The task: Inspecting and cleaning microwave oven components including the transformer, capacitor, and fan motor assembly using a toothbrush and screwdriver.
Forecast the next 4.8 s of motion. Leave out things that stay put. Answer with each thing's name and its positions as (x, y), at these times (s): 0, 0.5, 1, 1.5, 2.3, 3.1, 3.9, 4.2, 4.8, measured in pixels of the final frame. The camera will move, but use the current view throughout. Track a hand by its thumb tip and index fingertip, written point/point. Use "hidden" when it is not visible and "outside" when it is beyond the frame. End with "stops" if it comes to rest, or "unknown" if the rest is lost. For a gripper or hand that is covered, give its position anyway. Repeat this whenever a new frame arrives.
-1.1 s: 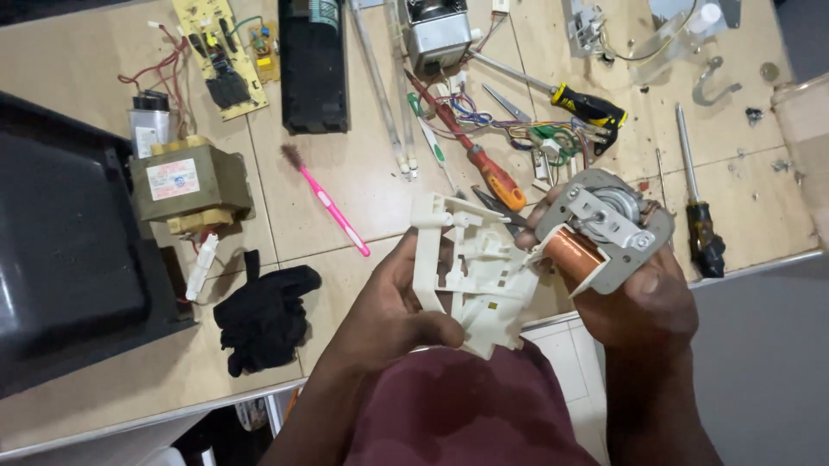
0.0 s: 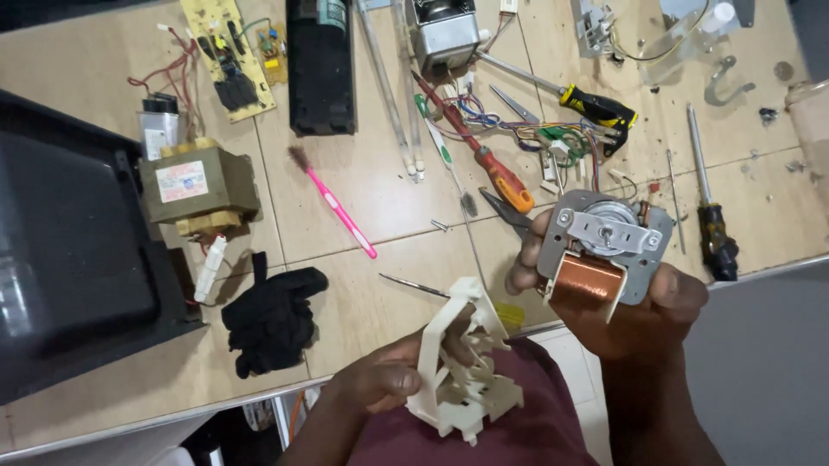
white plastic motor bracket: (462, 362) (457, 323) (447, 279) (462, 262) (468, 271) (469, 281) (475, 253) (462, 241) (276, 219)
fan motor with copper coil: (600, 252) (523, 316) (531, 238) (564, 216) (457, 237) (464, 252) (476, 233) (460, 222) (241, 202)
left hand: (418, 382)/(472, 314) (428, 392)/(436, 235) (383, 323)/(432, 170) (395, 321)/(432, 155) (419, 307)/(441, 168) (436, 273)/(462, 194) (470, 259)/(452, 205) (453, 243)/(438, 190) (251, 238)/(240, 214)
right hand: (656, 280)/(554, 218) (527, 354)/(533, 256) (529, 296)/(547, 180) (560, 277)/(559, 177) (457, 287)/(510, 177) (487, 275)/(492, 203) (507, 215)/(489, 203) (490, 209)/(472, 185) (529, 182)/(527, 158)

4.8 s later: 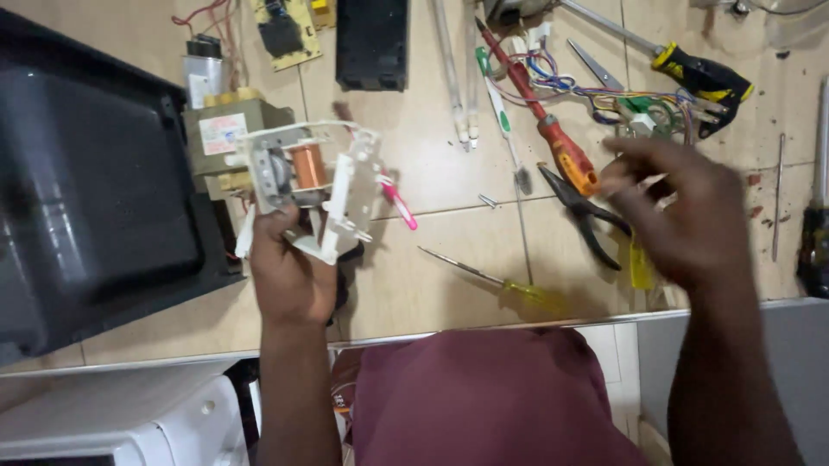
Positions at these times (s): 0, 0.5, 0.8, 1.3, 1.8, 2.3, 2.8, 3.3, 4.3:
white plastic motor bracket: (321, 192) (486, 201) (500, 191) (531, 217) (528, 221) (523, 225) (490, 217) (377, 183) (476, 201)
fan motor with copper coil: (288, 171) (462, 172) (478, 161) (522, 187) (519, 191) (516, 197) (474, 189) (352, 157) (463, 173)
small silver screw: (488, 201) hidden hidden hidden hidden hidden hidden hidden (588, 213)
left hand: (296, 210)/(286, 183) (439, 214)/(424, 144) (460, 200)/(445, 129) (500, 216)/(500, 157) (497, 215)/(498, 158) (489, 232)/(486, 167) (443, 235)/(439, 170) (317, 183)/(319, 146) (361, 221)/(426, 153)
right hand: (607, 176)/(608, 146) (502, 219)/(504, 210) (534, 205)/(542, 183) (562, 168)/(561, 152) (552, 173)/(552, 159) (548, 167)/(552, 131) (567, 150)/(561, 129) (482, 219)/(495, 215) (586, 218)/(614, 195)

